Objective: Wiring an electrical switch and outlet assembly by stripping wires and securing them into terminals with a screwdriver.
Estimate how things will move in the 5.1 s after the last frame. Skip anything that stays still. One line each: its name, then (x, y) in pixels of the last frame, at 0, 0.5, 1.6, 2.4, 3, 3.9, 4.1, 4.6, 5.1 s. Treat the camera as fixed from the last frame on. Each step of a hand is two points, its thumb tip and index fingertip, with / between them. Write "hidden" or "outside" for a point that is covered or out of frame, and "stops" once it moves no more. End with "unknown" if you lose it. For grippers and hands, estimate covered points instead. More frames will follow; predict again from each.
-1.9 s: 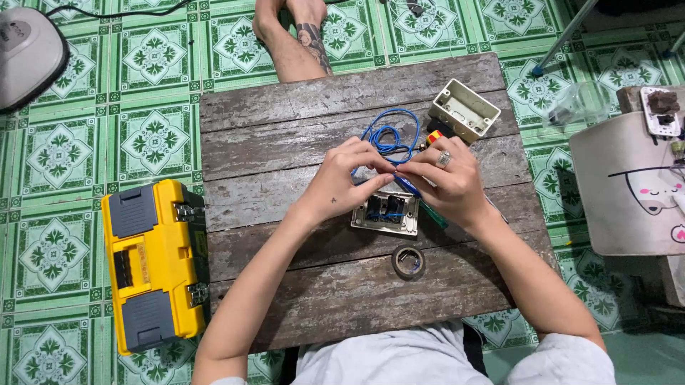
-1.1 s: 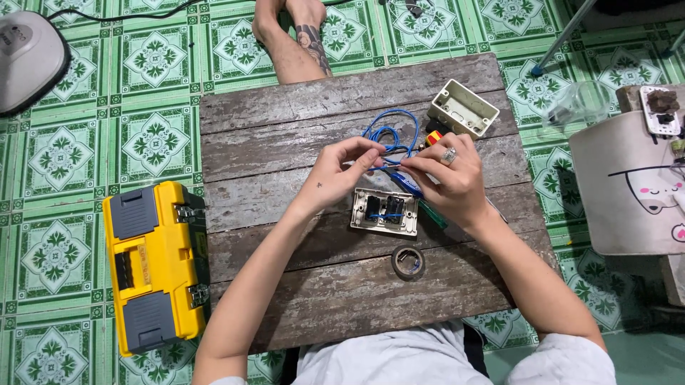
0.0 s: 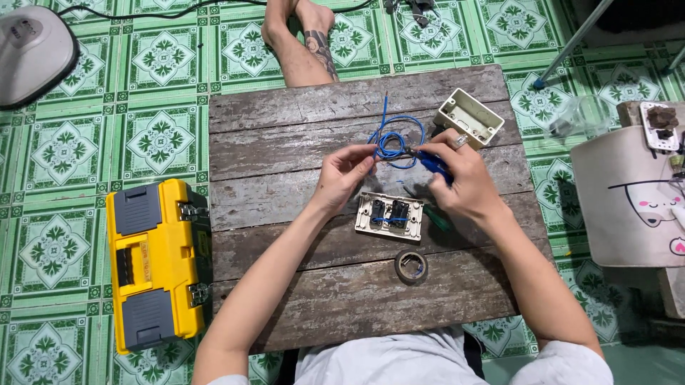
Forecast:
short blue wire piece: (380, 137) (389, 141) (397, 148) (383, 165) (382, 179) (401, 171) (407, 171) stops
blue-handled wire cutters: (426, 159) (414, 164) (415, 170) (404, 182) (407, 190) stops
left hand: (374, 155)/(376, 142) (383, 169)/(385, 151) (387, 173)/(390, 158) (376, 173)/(383, 160) (382, 183)/(386, 183) (379, 166)/(377, 148) (382, 161)/(380, 148) (394, 172)/(395, 155) (406, 177)/(402, 166)
right hand: (432, 178)/(417, 152) (403, 169)/(411, 144) (406, 173)/(411, 152) (392, 190)/(396, 177) (425, 178)/(414, 178) (409, 181)/(412, 168) (417, 177)/(419, 166) (422, 169)/(418, 168) (416, 173)/(411, 173)

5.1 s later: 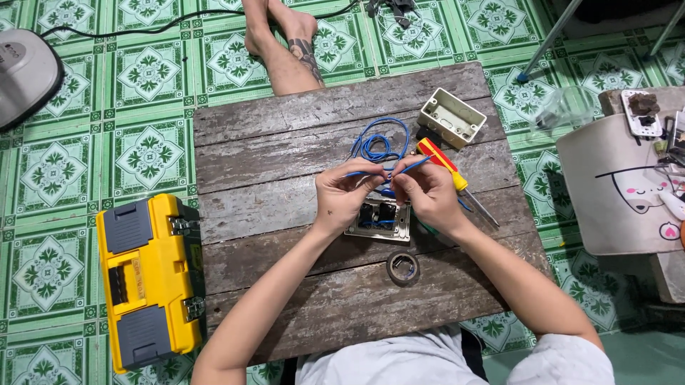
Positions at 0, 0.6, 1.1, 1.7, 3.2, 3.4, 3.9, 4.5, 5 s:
left hand: (388, 178)/(384, 168) (389, 176)/(384, 171) (381, 180)/(381, 175) (376, 172)/(376, 174) (379, 182)/(383, 180) (376, 183)/(381, 182) (376, 180)/(383, 180) (379, 179)/(382, 156) (379, 174)/(377, 155)
right hand: (399, 175)/(394, 174) (395, 177)/(391, 174) (399, 171)/(401, 158) (393, 174)/(404, 167) (386, 175)/(390, 161) (386, 174)/(389, 160) (386, 174)/(389, 159) (385, 171)/(392, 156) (384, 180)/(383, 171)

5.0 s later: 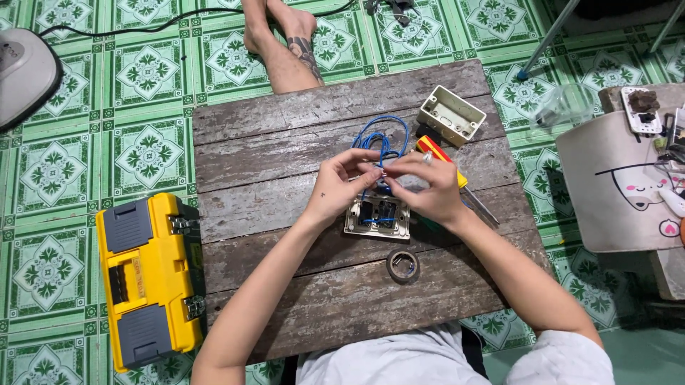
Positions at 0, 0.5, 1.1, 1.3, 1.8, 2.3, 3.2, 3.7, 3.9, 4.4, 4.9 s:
short blue wire piece: (382, 167) (383, 173) (388, 180) (383, 183) (376, 176) (374, 185) (374, 172) (381, 176) (383, 176) stops
left hand: (381, 173)/(380, 154) (385, 176)/(383, 170) (383, 179)/(387, 181) (378, 178)/(382, 183) (376, 176)/(377, 183) (370, 179)/(377, 184) (369, 173)/(372, 171) (380, 177)/(384, 171) (383, 178)/(385, 174) (385, 179)/(389, 177) (384, 179)/(390, 175)
right hand: (387, 180)/(386, 170) (392, 175)/(387, 179) (392, 186)/(393, 191) (388, 184)/(388, 190) (391, 182)/(385, 180) (382, 185)/(378, 189) (390, 181)/(384, 179) (389, 178)/(387, 178) (389, 180)/(391, 181) (388, 183)/(390, 186) (387, 183)/(388, 179)

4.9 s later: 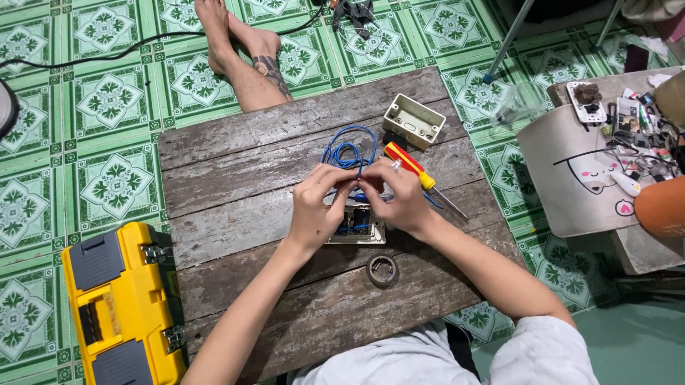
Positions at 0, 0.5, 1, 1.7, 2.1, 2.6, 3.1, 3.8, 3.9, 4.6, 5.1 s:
short blue wire piece: (359, 176) (360, 180) (364, 181) (364, 173) (350, 188) (341, 189) (347, 192) (351, 188) (348, 186) (314, 182) (319, 185)
left hand: (355, 177)/(360, 173) (356, 182)/(362, 177) (354, 182)/(360, 183) (339, 165)/(343, 163) (334, 178)/(343, 175) (329, 186)/(334, 184) (336, 196)/(339, 193) (339, 197)/(342, 189) (334, 192)/(340, 184) (322, 184)/(319, 182) (354, 245)/(355, 215)
right hand: (359, 181)/(359, 178) (362, 183)/(359, 195) (361, 188)/(358, 172) (367, 173)/(365, 169) (358, 195)/(364, 187) (355, 195)/(366, 158) (360, 196)/(375, 153) (371, 187)/(375, 159) (371, 184)/(374, 149) (373, 198)/(364, 178) (364, 246)/(359, 212)

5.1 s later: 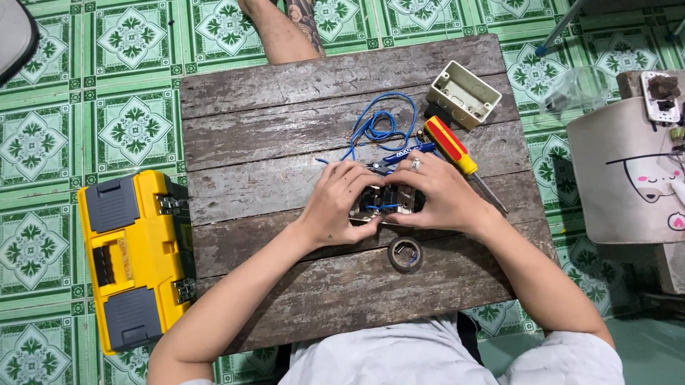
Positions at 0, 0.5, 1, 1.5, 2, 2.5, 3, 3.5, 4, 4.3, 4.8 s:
white plate with black switch modules: (381, 201) (379, 205) (378, 198) (379, 201) (380, 194) (380, 197) (380, 207) (371, 194) (369, 179) (357, 162) (357, 160)
left hand: (377, 215)/(383, 183) (374, 202)/(380, 172) (367, 193)/(377, 166) (371, 197)/(379, 167) (374, 195)/(368, 169) (380, 209)/(378, 170) (381, 223)/(392, 177) (371, 191)/(378, 167) (370, 177)/(361, 164) (357, 160)/(340, 152) (357, 161)/(342, 151)
right hand: (388, 218)/(387, 181) (386, 204)/(382, 171) (385, 194)/(382, 174) (382, 205)/(378, 177) (372, 202)/(372, 175) (375, 198)/(376, 178) (383, 213)/(384, 201) (383, 189)/(380, 177) (420, 145)/(422, 129) (434, 131)/(432, 130) (392, 168)/(393, 160)

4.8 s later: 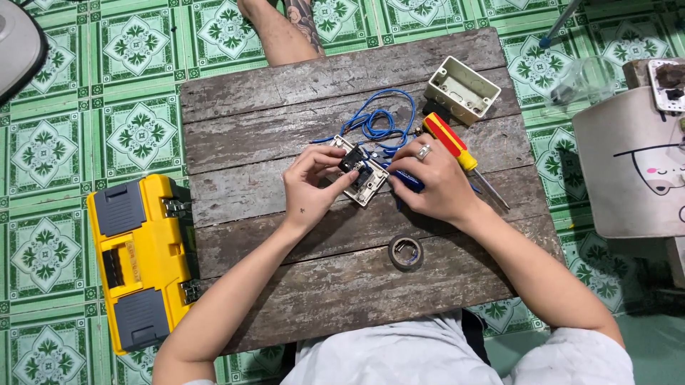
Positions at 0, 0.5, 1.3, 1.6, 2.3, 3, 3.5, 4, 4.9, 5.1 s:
blue-handled wire cutters: (402, 173) (415, 160) stops
white plate with black switch modules: (355, 171) (349, 178) (346, 190) (346, 191) (352, 193) stops
left hand: (355, 171)/(340, 162) (349, 172)/(343, 157) (332, 181)/(341, 169) (333, 181)/(343, 169) (337, 183)/(347, 171) (334, 185)/(344, 173) (336, 185)/(345, 173) (336, 185)/(345, 173) (349, 189)/(356, 175) (351, 192)/(358, 169)
right hand: (390, 178)/(390, 170) (372, 207)/(374, 190) (368, 203)/(362, 187) (368, 204)/(363, 191) (369, 197)/(365, 191) (368, 198)/(362, 194) (368, 200)/(362, 195) (369, 198)/(364, 195) (370, 203)/(378, 192) (368, 201)/(359, 177)

